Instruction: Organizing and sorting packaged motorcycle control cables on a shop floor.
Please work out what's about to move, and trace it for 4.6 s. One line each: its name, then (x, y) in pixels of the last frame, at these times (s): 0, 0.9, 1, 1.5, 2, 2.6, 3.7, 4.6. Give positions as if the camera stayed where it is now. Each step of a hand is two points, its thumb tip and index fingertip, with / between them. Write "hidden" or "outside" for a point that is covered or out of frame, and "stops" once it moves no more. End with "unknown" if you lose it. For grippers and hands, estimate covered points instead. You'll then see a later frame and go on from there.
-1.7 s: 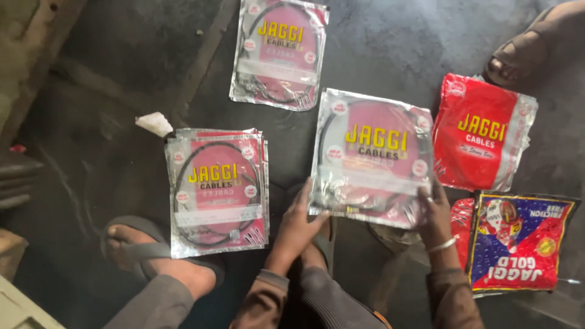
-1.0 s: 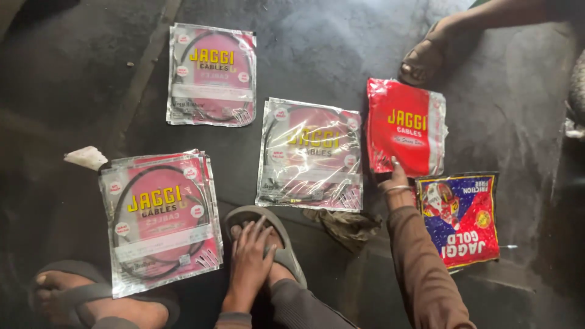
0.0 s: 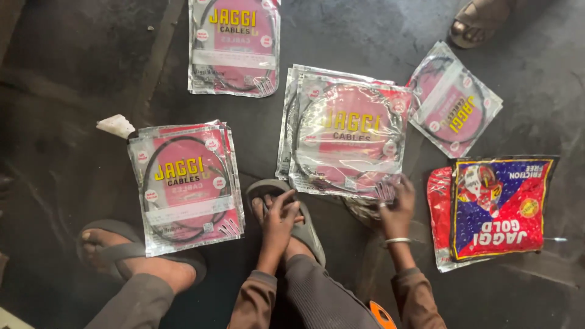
large red-backed Jaggi Cables packet: (350, 135) (360, 142) (359, 142) (358, 143) (354, 144) (346, 126) stops
small Jaggi Cables packet: (453, 100) (453, 100) (453, 100) (453, 100) (453, 100) (453, 100) (456, 106) (335, 137)
right hand: (380, 198)/(382, 183) (400, 192)/(405, 184) (398, 190)/(403, 185) (392, 189)/(399, 187) (393, 189)/(401, 186) (412, 151)/(425, 142) (431, 119)/(441, 112) (384, 169)/(393, 163)

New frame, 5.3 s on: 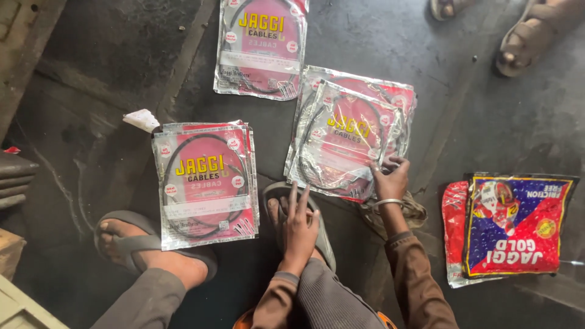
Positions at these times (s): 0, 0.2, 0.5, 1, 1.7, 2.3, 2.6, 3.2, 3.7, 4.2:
small Jaggi Cables packet: (344, 141) (343, 143) (343, 144) (345, 143) (347, 142) (399, 263) (390, 268) stops
red and blue Jaggi Gold packet: (518, 225) (518, 225) (518, 225) (518, 225) (518, 225) (518, 225) (518, 225) (546, 134) (466, 169) (387, 204)
left hand: (317, 212)/(308, 188) (320, 211)/(312, 191) (321, 211)/(312, 192) (323, 212)/(312, 191) (320, 210)/(312, 191) (316, 212)/(313, 197) stops
right hand: (371, 164)/(389, 161) (368, 163)/(386, 158) (366, 167)/(375, 163) (370, 166)/(373, 157) (376, 165)/(381, 157) (417, 269)/(418, 258) (463, 206)/(482, 199) (493, 175)/(498, 176) (394, 231)/(397, 215) (413, 208)/(424, 201)

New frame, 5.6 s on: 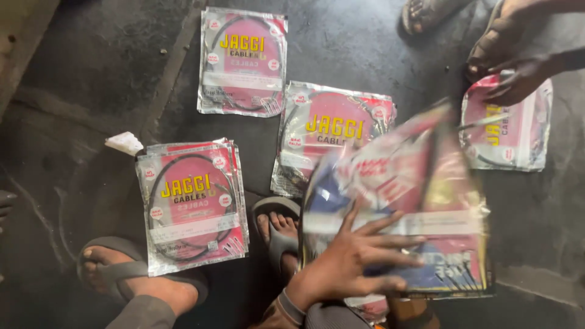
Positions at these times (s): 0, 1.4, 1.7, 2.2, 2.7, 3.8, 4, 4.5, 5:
red and blue Jaggi Gold packet: (395, 208) (343, 159) stops
left hand: (399, 285)/(412, 262) (304, 224)/(306, 197) (307, 221)/(300, 195) stops
right hand: (397, 218)/(381, 203) (373, 213)/(373, 211) (374, 212)/(375, 209) (375, 209)/(374, 210) (374, 207)/(371, 207) (374, 209)/(371, 212) (373, 210)/(371, 212) (373, 211)/(370, 212) (378, 213)/(370, 214)

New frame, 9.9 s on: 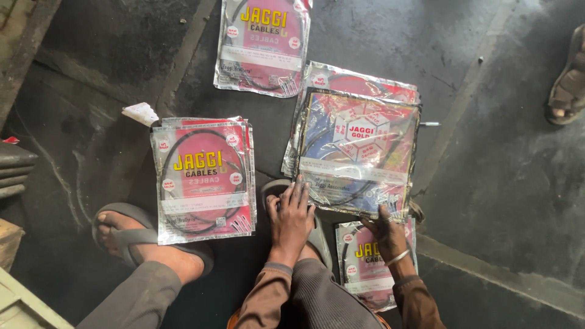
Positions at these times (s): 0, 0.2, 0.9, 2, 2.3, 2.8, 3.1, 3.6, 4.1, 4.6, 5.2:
right hand: (383, 209)/(379, 208) (378, 213)/(373, 212) (368, 203)/(364, 201) (364, 202)/(362, 200) (364, 202)/(362, 200) (365, 202)/(362, 200) (365, 201)/(363, 202) (365, 201)/(362, 200) (365, 199)/(363, 200) (364, 200)/(362, 199) (362, 188)/(359, 183)

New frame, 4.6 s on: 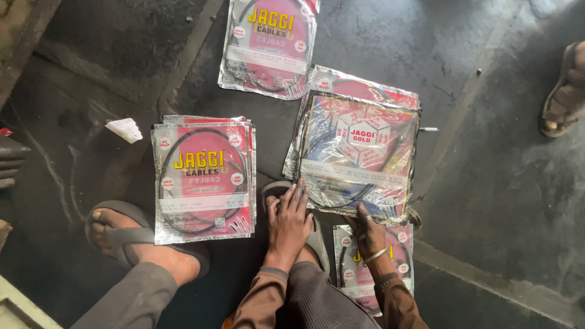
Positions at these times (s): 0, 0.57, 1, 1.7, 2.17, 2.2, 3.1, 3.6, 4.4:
large red-backed Jaggi Cables packet: (354, 133) (354, 133) (354, 133) (354, 133) (354, 133) (354, 133) (363, 141) (365, 146) (362, 148)
red and blue Jaggi Gold packet: (357, 156) (364, 158) (444, 164) (460, 224) (481, 202) stops
left hand: (312, 216)/(306, 187) (309, 215)/(309, 189) (310, 215)/(300, 183) (313, 211)/(306, 184) (310, 212)/(305, 184) (310, 213)/(306, 183) (304, 217)/(313, 174) (304, 211)/(304, 178) (293, 193)/(308, 149)
right hand: (362, 209)/(359, 208) (360, 197)/(357, 192) (418, 204)/(415, 196) (460, 249)/(455, 241) (459, 230)/(481, 221) (444, 221)/(466, 211) (392, 160)/(403, 151) (393, 173)/(398, 164) (387, 177)/(395, 167)

